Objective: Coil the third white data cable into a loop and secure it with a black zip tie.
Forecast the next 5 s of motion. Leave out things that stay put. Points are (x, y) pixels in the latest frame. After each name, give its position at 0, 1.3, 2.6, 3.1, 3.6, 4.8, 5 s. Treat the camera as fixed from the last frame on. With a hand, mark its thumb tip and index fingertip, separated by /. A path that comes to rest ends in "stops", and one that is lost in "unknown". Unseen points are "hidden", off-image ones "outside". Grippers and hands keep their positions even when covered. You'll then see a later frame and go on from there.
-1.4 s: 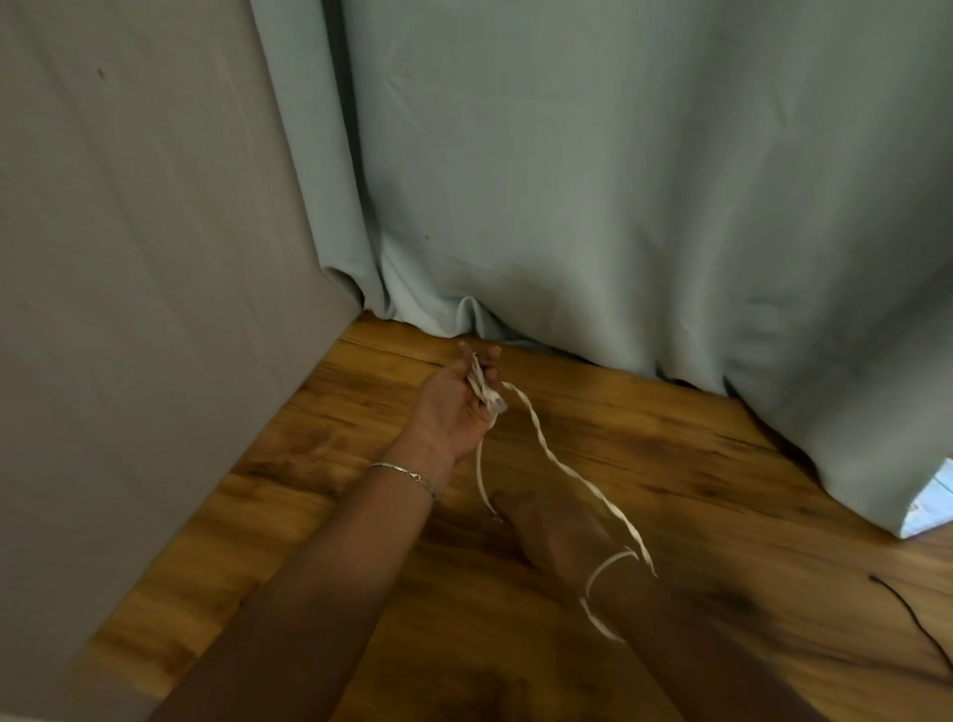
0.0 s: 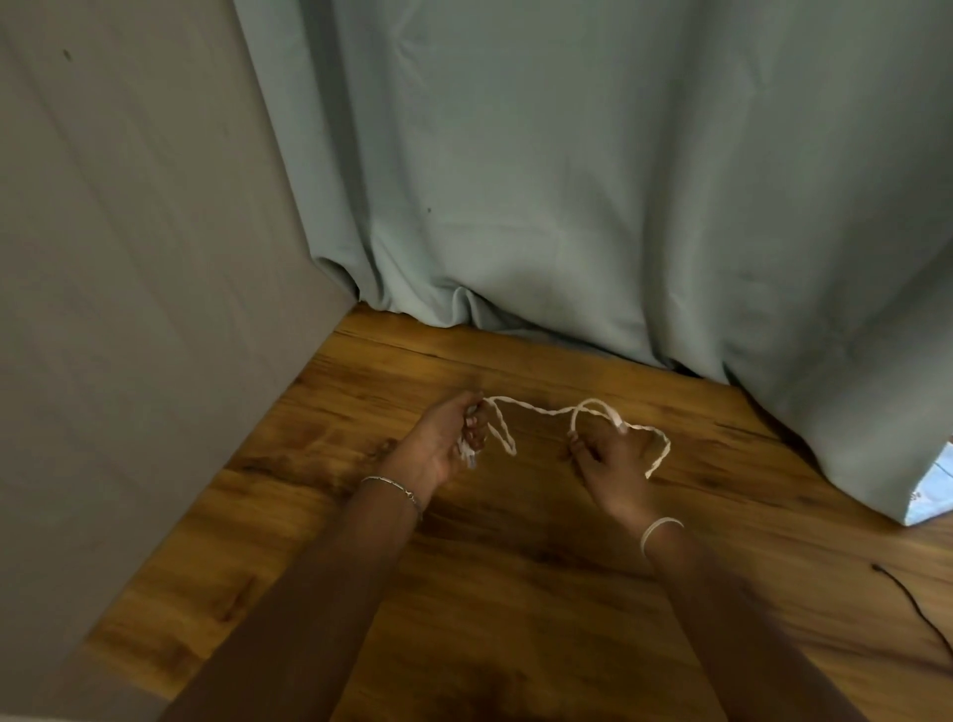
white data cable: (536, 417) (535, 399) (518, 413) (512, 396) (517, 389) (537, 366) (513, 366)
left hand: (478, 396)/(484, 409) (521, 378)/(520, 386) (503, 337)/(503, 340) (515, 343)/(519, 361) (524, 361)/(529, 380) (515, 312)/(563, 347) (487, 308)/(531, 326)
right hand: (571, 431)/(564, 457) (588, 415)/(563, 363) (530, 430)/(519, 413) (504, 415)/(505, 425) (545, 402)/(545, 404) (557, 377)/(539, 371) (530, 414)/(517, 402)

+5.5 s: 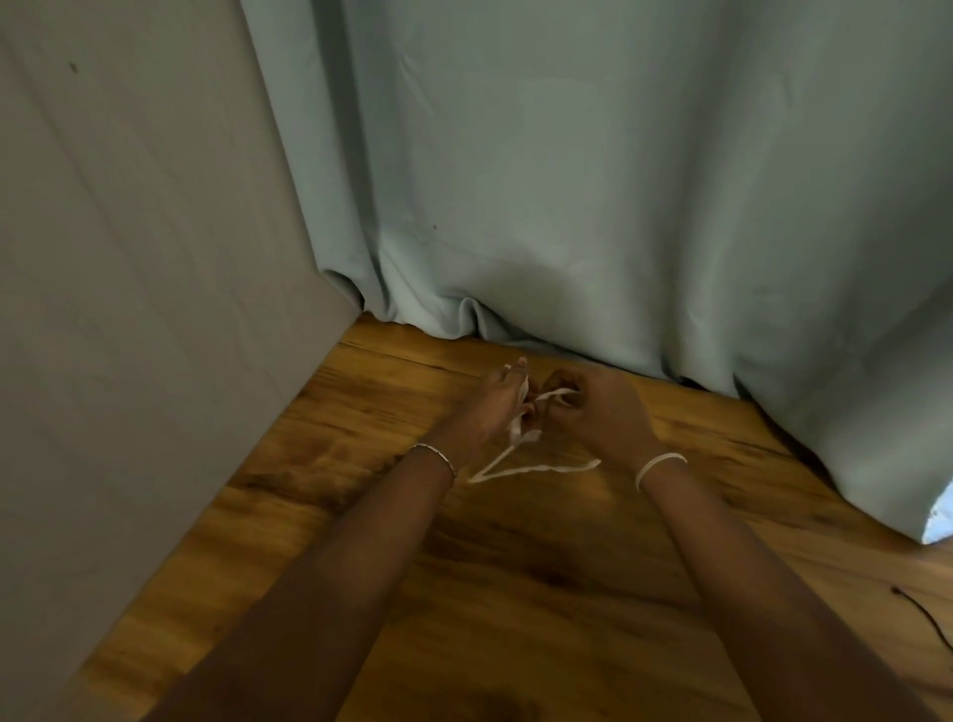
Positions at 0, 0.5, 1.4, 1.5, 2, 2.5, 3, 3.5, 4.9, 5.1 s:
white data cable: (526, 414) (540, 414) (503, 423) (502, 424) (529, 420) (526, 415) (509, 404) (489, 404) (545, 443) (556, 433)
left hand: (523, 355)/(537, 391) (526, 365)/(560, 410) (486, 366)/(510, 392) (487, 368)/(509, 396) (502, 357)/(547, 398) (486, 342)/(542, 407) (473, 363)/(518, 383) (455, 361)/(484, 374) (531, 363)/(584, 440) (541, 358)/(602, 418)
right hand: (538, 402)/(541, 399) (549, 377)/(554, 371) (521, 474)/(519, 486) (526, 454)/(523, 465) (553, 387)/(552, 387) (566, 392)/(550, 378) (530, 510)/(537, 406) (507, 466)/(495, 483) (531, 418)/(541, 396) (548, 404)/(554, 385)

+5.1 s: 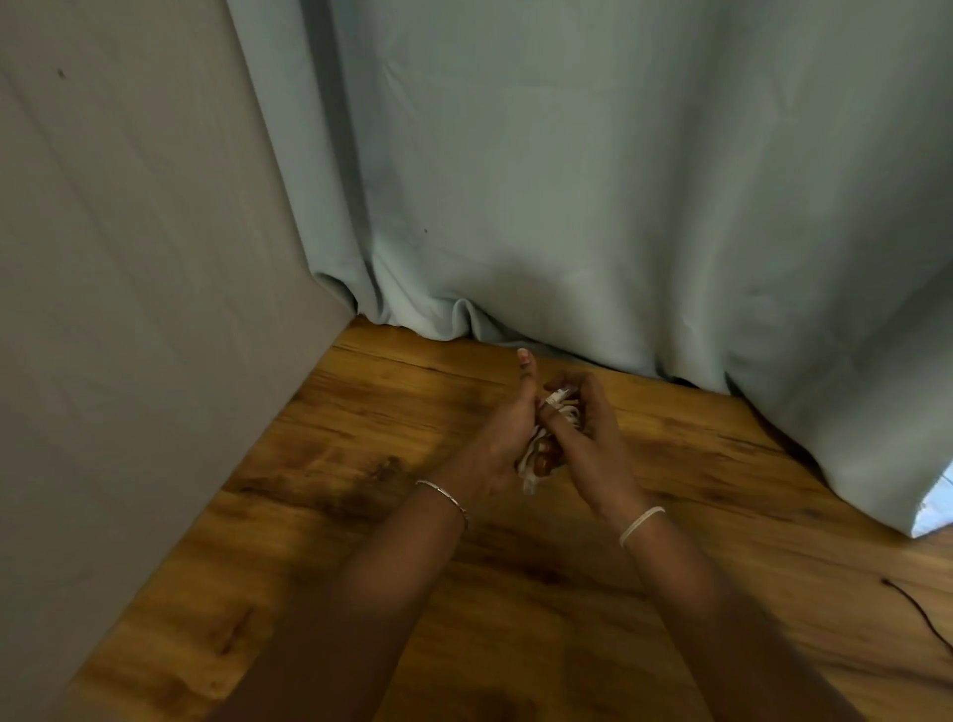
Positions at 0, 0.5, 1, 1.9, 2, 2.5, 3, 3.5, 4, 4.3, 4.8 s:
white data cable: (548, 432) (562, 435) (575, 482) (839, 640) (868, 651) (848, 639) (830, 637) (796, 593) (756, 566) (744, 563) (733, 562)
black zip tie: (920, 612) (920, 612) (920, 612) (920, 612) (920, 612) (908, 623) outside (887, 593) (801, 565) (793, 563) (772, 544)
left hand: (533, 357)/(594, 416) (543, 371)/(582, 428) (596, 470)/(582, 455) (851, 611)/(851, 584) (872, 622)/(873, 594) (840, 607)/(839, 584) (820, 597)/(819, 579) (788, 555)/(782, 536) (756, 531)/(748, 512) (749, 530)/(741, 514) (738, 530)/(734, 514)
right hand: (539, 403)/(545, 383) (556, 403)/(554, 403) (614, 433)/(601, 448) (915, 629)/(887, 624) (945, 644)/(920, 644) (941, 627)/(950, 632) outside (930, 598)/(941, 605) (817, 566)/(841, 573) (796, 558)/(824, 552) (767, 537)/(777, 543)

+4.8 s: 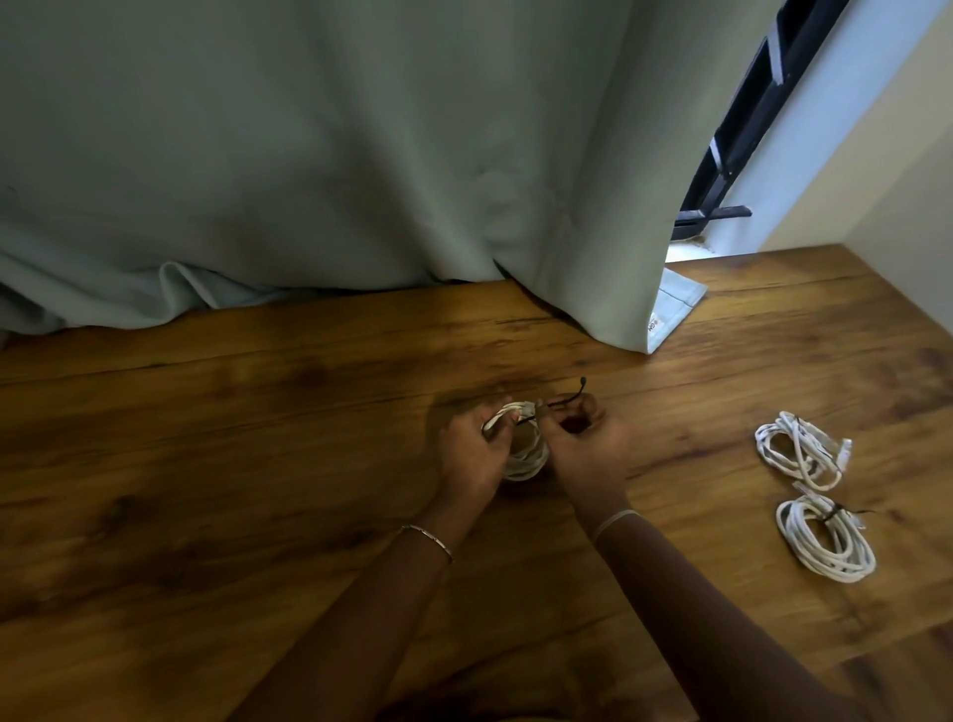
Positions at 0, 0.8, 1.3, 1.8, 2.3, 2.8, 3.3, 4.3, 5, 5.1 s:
black zip tie: (551, 406) (527, 397) (511, 391) (527, 396) (528, 395) (527, 395) (529, 396) (525, 406) stops
right hand: (535, 408)/(543, 410) (532, 439)/(524, 430) (522, 432)/(524, 431) (532, 392)/(541, 378) (536, 386)/(537, 372) (535, 386)/(538, 367) (535, 383)/(537, 372) (521, 397)/(524, 382) (523, 414)/(526, 409) (523, 414)/(526, 408)

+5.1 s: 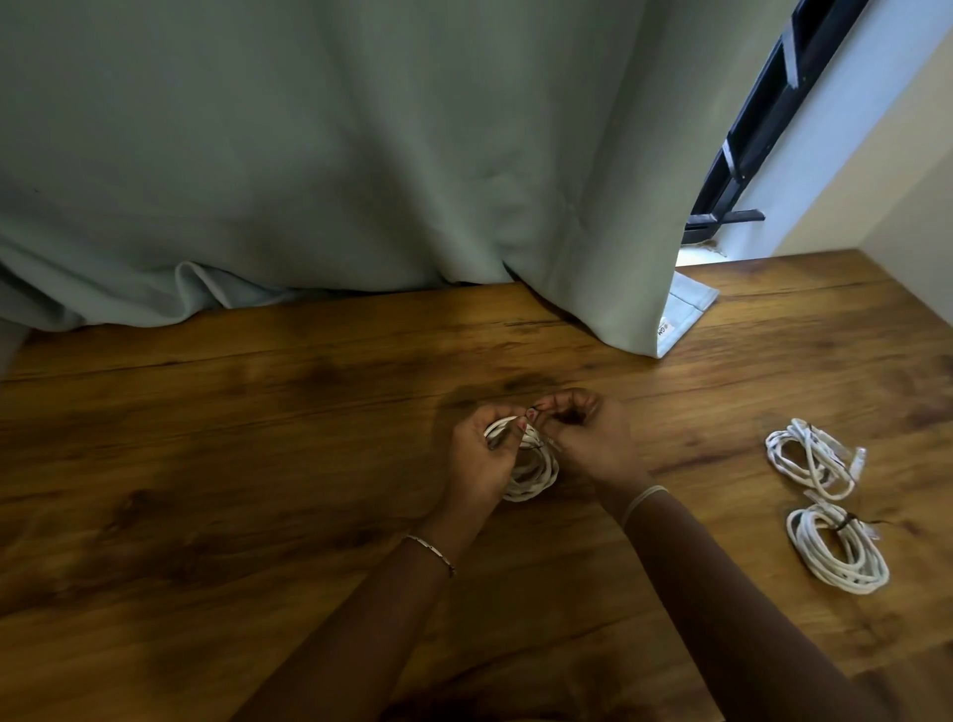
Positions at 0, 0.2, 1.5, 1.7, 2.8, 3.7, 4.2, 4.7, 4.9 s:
white data cable: (521, 459) (522, 459) (537, 472) (534, 462) (551, 459) (621, 571) (718, 586) (772, 564) (781, 563)
black zip tie: (533, 415) (534, 415) (546, 435) (544, 423) (554, 392) (630, 497) (733, 547) (774, 533) (782, 532)
left hand: (523, 419)/(526, 410) (525, 420)/(526, 411) (541, 432)/(541, 422) (547, 415)/(537, 412) (559, 415)/(553, 412) (637, 561)/(633, 510) (735, 577)/(708, 517) (785, 556)/(757, 529) (778, 552)/(758, 528)
right hand: (530, 416)/(533, 411) (530, 417)/(534, 409) (541, 420)/(545, 417) (544, 410)/(539, 405) (561, 362)/(570, 368) (642, 458)/(638, 462) (714, 548)/(696, 548) (803, 527)/(766, 537) (803, 534)/(773, 540)

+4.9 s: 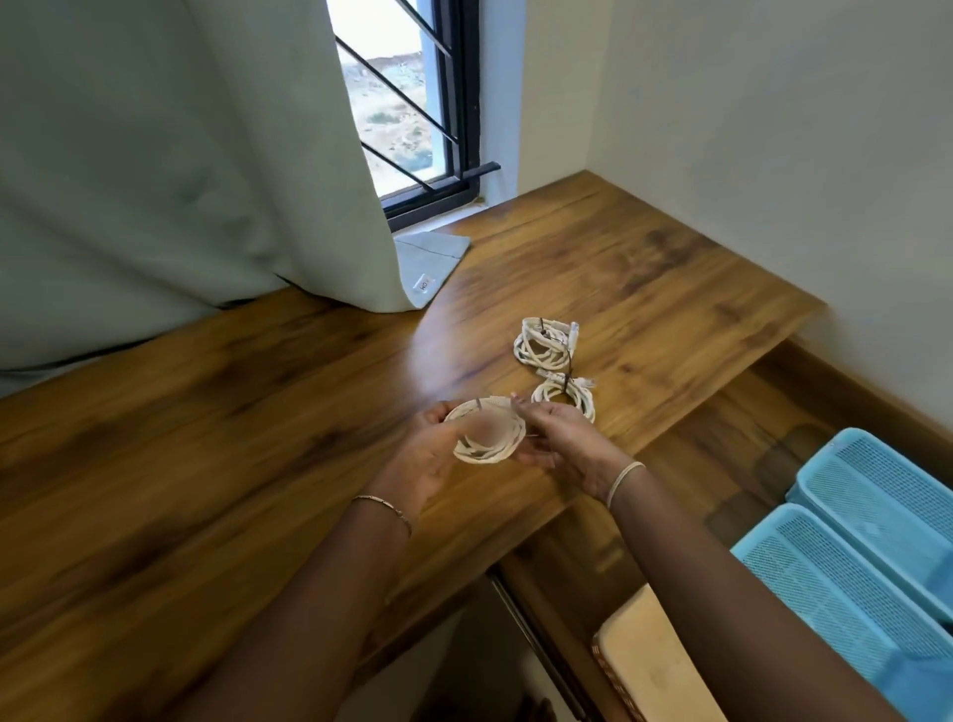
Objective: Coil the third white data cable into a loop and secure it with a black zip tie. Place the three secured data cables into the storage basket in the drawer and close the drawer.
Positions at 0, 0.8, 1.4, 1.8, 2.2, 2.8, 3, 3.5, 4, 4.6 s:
white data cable: (485, 429) (480, 407) (483, 405) (479, 404) (479, 407) (479, 403) (486, 409) stops
black zip tie: (479, 405) (480, 388) (477, 386) (470, 389) (472, 393) (468, 393) (476, 402) stops
left hand: (492, 422)/(481, 411) (477, 417)/(488, 392) (479, 403)/(471, 384) (474, 391)/(472, 389) (445, 375)/(446, 375) (470, 420)/(459, 404) (492, 436)/(463, 426) (531, 529)/(519, 510) (552, 555)/(509, 509) (647, 584)/(602, 565)
right hand: (507, 402)/(501, 416) (497, 397)/(503, 396) (500, 384)/(511, 371) (492, 377)/(504, 373) (543, 349)/(544, 358) (645, 437)/(632, 455) (678, 457)/(668, 472) (686, 508)/(676, 508) (621, 494)/(606, 448) (715, 509)/(691, 471)

